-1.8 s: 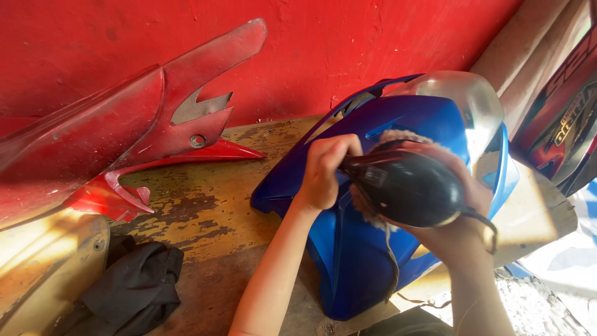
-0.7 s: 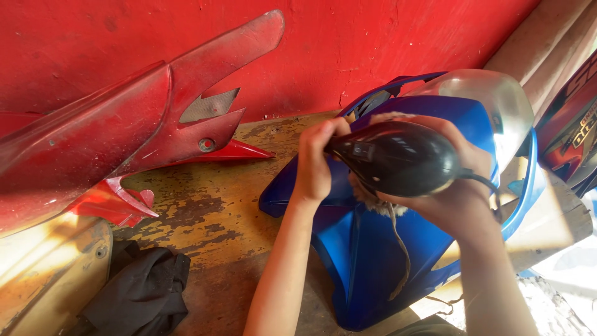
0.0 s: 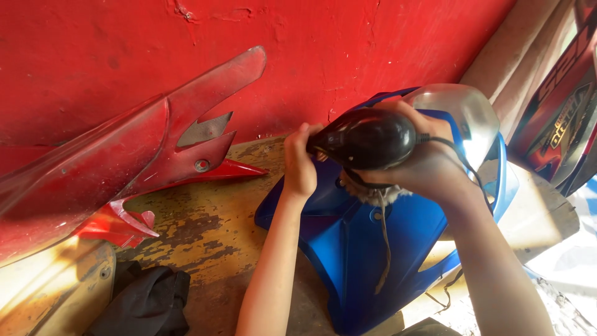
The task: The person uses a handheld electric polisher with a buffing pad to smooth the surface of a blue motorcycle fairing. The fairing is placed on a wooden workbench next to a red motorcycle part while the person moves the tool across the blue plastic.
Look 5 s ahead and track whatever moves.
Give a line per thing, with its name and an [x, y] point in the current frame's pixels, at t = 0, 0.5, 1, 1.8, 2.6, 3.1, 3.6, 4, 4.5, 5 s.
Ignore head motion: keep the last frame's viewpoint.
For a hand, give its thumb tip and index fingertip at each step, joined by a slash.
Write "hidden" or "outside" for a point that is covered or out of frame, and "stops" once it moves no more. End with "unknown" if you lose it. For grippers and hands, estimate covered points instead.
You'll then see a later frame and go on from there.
black electric polisher with buffing pad: [366, 149] [349, 124] [364, 111] [376, 80] [482, 100] [548, 142] [593, 222] outside outside outside
left hand: [302, 126]/[328, 135] [277, 113]/[304, 112] [293, 96]/[320, 102] [313, 55]/[329, 78] [424, 42]/[435, 77] [504, 67]/[498, 103] [565, 149]/[535, 172] [589, 207]/[551, 223] outside/[558, 264] [589, 309]/[542, 300]
right hand: [360, 177]/[370, 116] [345, 142]/[347, 88] [360, 129]/[369, 69] [369, 92]/[378, 50] [464, 120]/[502, 63] [526, 157]/[565, 113] [554, 234]/outside [563, 279]/outside [580, 332]/outside outside

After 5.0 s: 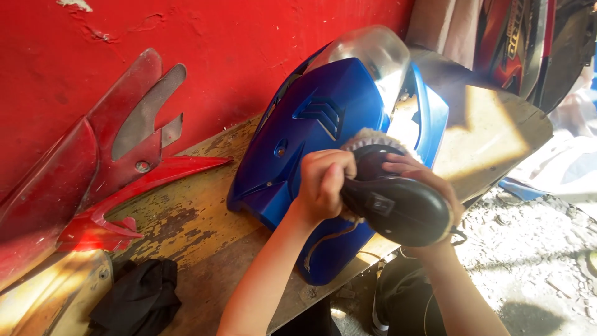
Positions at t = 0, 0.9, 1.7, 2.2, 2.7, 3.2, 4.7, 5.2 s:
black electric polisher with buffing pad: [390, 194] [379, 221] [430, 234] [456, 208] [503, 217] [544, 189] [544, 159] [542, 145]
left hand: [343, 169]/[341, 177] [331, 205]/[323, 214] [409, 236]/[391, 234] [436, 196]/[420, 201] [513, 216]/[493, 213] [566, 169]/[534, 171] [592, 124]/[568, 132] [596, 98]/[562, 114]
right hand: [372, 211]/[408, 176] [374, 227]/[388, 204] [428, 245]/[446, 226] [428, 229]/[472, 196] [464, 222]/[496, 203] [503, 184]/[534, 169] [504, 170]/[541, 157] [498, 160]/[520, 147]

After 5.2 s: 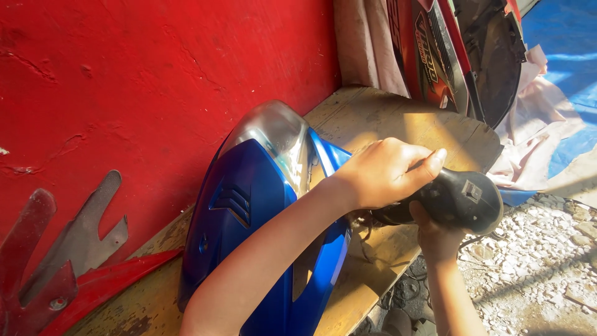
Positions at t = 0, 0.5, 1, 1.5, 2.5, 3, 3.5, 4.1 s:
black electric polisher with buffing pad: [438, 196] [432, 180] [411, 143] [389, 127] [404, 162] [323, 129] [252, 109] [209, 94]
left hand: [442, 160]/[429, 171] [428, 137]/[416, 153] [396, 86]/[379, 119] [365, 63]/[350, 104] [382, 109]/[358, 138] [259, 76]/[275, 117] [193, 69]/[228, 84] [154, 69]/[190, 96]
right hand: [415, 208]/[437, 186] [408, 191]/[433, 163] [390, 158]/[411, 128] [371, 142]/[389, 111] [382, 178]/[406, 143] [338, 108]/[314, 102] [227, 131]/[241, 73] [191, 117]/[193, 57]

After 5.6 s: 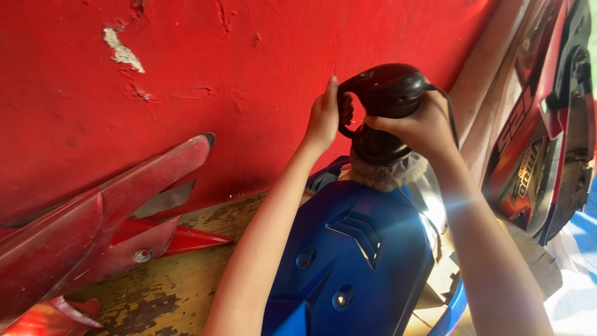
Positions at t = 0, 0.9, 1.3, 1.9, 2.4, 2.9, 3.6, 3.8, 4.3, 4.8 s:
black electric polisher with buffing pad: [387, 114] [374, 139] [406, 165] [508, 226] [544, 251] [556, 306] outside outside outside outside
left hand: [330, 78]/[349, 102] [312, 102]/[332, 133] [344, 114]/[368, 142] [458, 152]/[456, 176] [498, 173]/[491, 198] [506, 223]/[490, 255] [515, 289]/[491, 307] [486, 303]/[468, 318] [467, 331]/[459, 335] outside
right hand: [373, 122]/[384, 92] [353, 157]/[372, 102] [388, 186]/[423, 131] [478, 239]/[513, 199] [512, 261]/[547, 227] [518, 318]/[595, 272] outside outside outside outside

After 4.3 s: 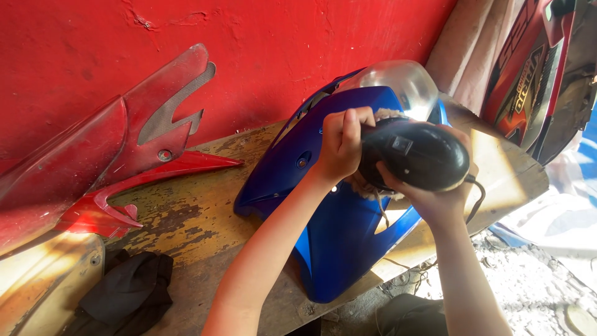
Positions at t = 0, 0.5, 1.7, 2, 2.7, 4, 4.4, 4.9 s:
black electric polisher with buffing pad: [409, 157] [415, 176] [396, 188] [381, 184] [359, 173] [315, 148] [326, 158] [332, 158]
left hand: [355, 110]/[365, 137] [362, 133]/[368, 155] [344, 157]/[348, 175] [325, 151]/[334, 172] [301, 146]/[317, 165] [262, 121]/[280, 147] [268, 134]/[278, 155] [272, 134]/[287, 158]
right hand: [383, 172]/[428, 130] [383, 190]/[439, 153] [379, 204]/[412, 160] [367, 193]/[397, 157] [344, 198]/[370, 148] [300, 162]/[322, 115] [312, 167]/[334, 128] [318, 176]/[335, 132]

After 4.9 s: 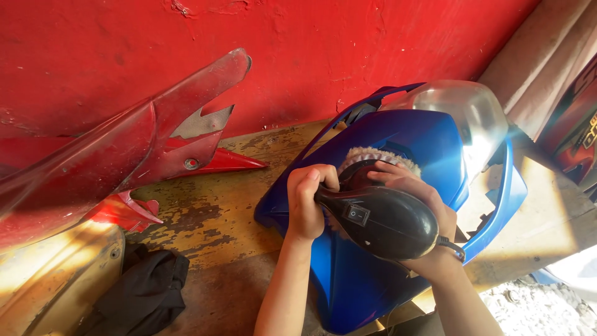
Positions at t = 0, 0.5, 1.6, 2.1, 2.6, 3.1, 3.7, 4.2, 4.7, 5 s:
black electric polisher with buffing pad: [381, 212] [390, 198] [395, 207] [448, 186] [418, 169] [407, 170] [369, 181] [342, 210] [332, 215] [315, 220]
left hand: [316, 173]/[326, 197] [325, 172]/[344, 193] [315, 185]/[344, 205] [370, 147]/[391, 167] [337, 136]/[364, 157] [326, 136]/[353, 147] [305, 151]/[333, 171] [277, 181]/[307, 198] [267, 180]/[299, 195] [250, 184]/[285, 198]
right hand: [362, 230]/[391, 185] [380, 235]/[399, 161] [423, 280]/[432, 182] [427, 211]/[489, 142] [403, 200]/[443, 127] [385, 204]/[422, 131] [353, 211]/[386, 144] [328, 236]/[352, 173] [318, 243]/[339, 181] [307, 247]/[319, 191]

